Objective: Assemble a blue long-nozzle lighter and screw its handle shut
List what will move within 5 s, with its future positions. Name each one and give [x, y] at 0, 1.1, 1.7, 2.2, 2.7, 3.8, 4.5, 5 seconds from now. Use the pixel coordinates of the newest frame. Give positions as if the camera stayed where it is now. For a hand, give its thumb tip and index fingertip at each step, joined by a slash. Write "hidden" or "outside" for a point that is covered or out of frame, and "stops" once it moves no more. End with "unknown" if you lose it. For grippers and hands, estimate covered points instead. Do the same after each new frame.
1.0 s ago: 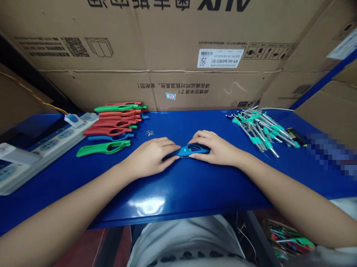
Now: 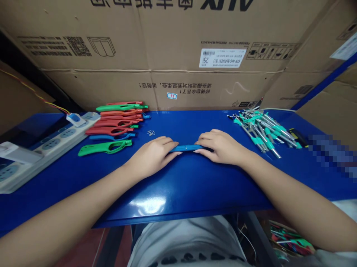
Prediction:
blue long-nozzle lighter: [190, 149] [188, 146] [188, 150] [187, 137] [188, 140] [186, 148] [190, 146] [193, 147]
black and yellow screwdriver: [298, 138] [298, 138] [298, 138] [298, 138] [298, 138] [298, 138] [298, 138] [303, 124]
left hand: [180, 154]/[181, 147] [182, 153]/[182, 143] [184, 157]/[181, 148] [177, 143]/[179, 136] [179, 147]/[182, 139] [182, 151]/[181, 153] [181, 151]/[183, 139] [182, 152]/[185, 144]
right hand: [195, 151]/[194, 148] [198, 150]/[194, 145] [194, 154]/[196, 152] [207, 140]/[206, 128] [203, 140]/[203, 138] [199, 150]/[200, 149] [203, 147]/[206, 144] [268, 118]/[275, 116]

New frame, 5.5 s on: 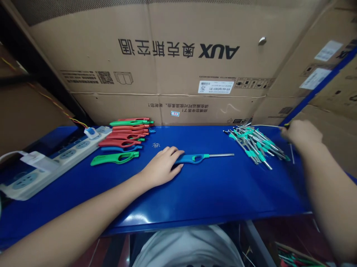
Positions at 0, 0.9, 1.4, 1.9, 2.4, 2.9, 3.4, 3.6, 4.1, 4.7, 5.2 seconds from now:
blue long-nozzle lighter: [193, 158] [189, 164] [189, 164] [189, 164] [199, 163] stops
black and yellow screwdriver: [286, 127] [173, 140] [174, 141] [175, 140] [197, 130] [202, 135] [202, 136] [203, 136] [200, 140] [201, 133] [199, 135]
small silver screw: hidden hidden hidden hidden [177, 143] [181, 154] [182, 154] [182, 155] [188, 168] [187, 162] [187, 162]
left hand: [182, 165]/[185, 154] [183, 171]/[189, 163] [183, 172]/[189, 162] [183, 171]/[189, 162] [190, 174]/[194, 163] [186, 158]/[185, 154] [184, 156]/[185, 158] [185, 157]/[184, 159] [192, 173]/[191, 173] [190, 169]/[191, 161] [188, 165]/[188, 165]
right hand: [267, 122]/[273, 120] [177, 140]/[178, 137] [177, 140]/[178, 137] [177, 140]/[178, 137] [211, 118]/[209, 124] [210, 124]/[208, 129] [210, 123]/[208, 130] [210, 124]/[208, 130] [200, 143]/[193, 131] [197, 140]/[205, 112] [197, 140]/[205, 111]

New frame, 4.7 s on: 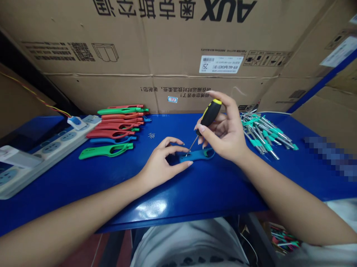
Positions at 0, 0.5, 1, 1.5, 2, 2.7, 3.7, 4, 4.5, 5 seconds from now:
blue long-nozzle lighter: [199, 155] [198, 155] [195, 156] [194, 157] [193, 158] [195, 160] [199, 159] [203, 159] [210, 158] [207, 160]
black and yellow screwdriver: [208, 119] [206, 120] [201, 125] [198, 128] [194, 130] [190, 132] [195, 137] [199, 136] [200, 133] [207, 137]
left hand: [190, 162]/[191, 153] [188, 158]/[188, 157] [187, 166]/[189, 154] [187, 165]/[189, 155] [188, 166]/[188, 158] [192, 168]/[189, 163] [192, 169]/[190, 163] [193, 167]/[191, 163] [200, 167]/[199, 162] [199, 168]/[200, 161]
right hand: [199, 129]/[208, 94] [199, 130]/[209, 92] [193, 135]/[202, 100] [190, 139]/[196, 107] [188, 144]/[191, 108] [189, 140]/[182, 112] [195, 134]/[182, 119] [189, 136]/[181, 118] [202, 127]/[185, 114] [198, 142]/[191, 126]

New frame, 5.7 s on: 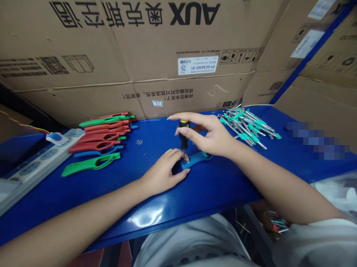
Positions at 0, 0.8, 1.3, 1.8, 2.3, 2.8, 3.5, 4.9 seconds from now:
black and yellow screwdriver: [184, 136] [190, 135] [185, 141] [182, 139] [190, 139] [184, 146] [191, 140] [187, 143]
right hand: [180, 131]/[170, 120] [179, 131]/[177, 122] [181, 135]/[171, 128] [186, 133]/[167, 122] [180, 145]/[174, 130] [184, 140]/[170, 133] [179, 142]/[177, 134] [179, 147]/[174, 137]

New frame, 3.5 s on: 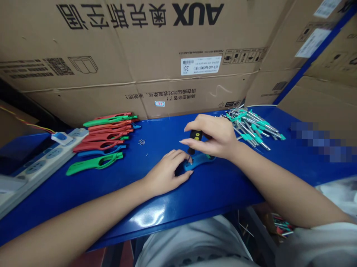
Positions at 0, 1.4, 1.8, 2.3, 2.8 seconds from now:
blue long-nozzle lighter: [199, 159] [198, 160] [199, 159] [183, 146] [178, 124]
black and yellow screwdriver: [194, 140] [191, 143] [193, 138] [228, 100] [257, 96]
left hand: [192, 171]/[192, 166] [192, 171]/[192, 166] [191, 172]/[190, 168] [167, 157]/[173, 150] [166, 128]/[167, 123]
right hand: [182, 142]/[180, 134] [182, 147]/[178, 137] [180, 140]/[188, 137] [227, 90]/[230, 96] [259, 96]/[256, 92]

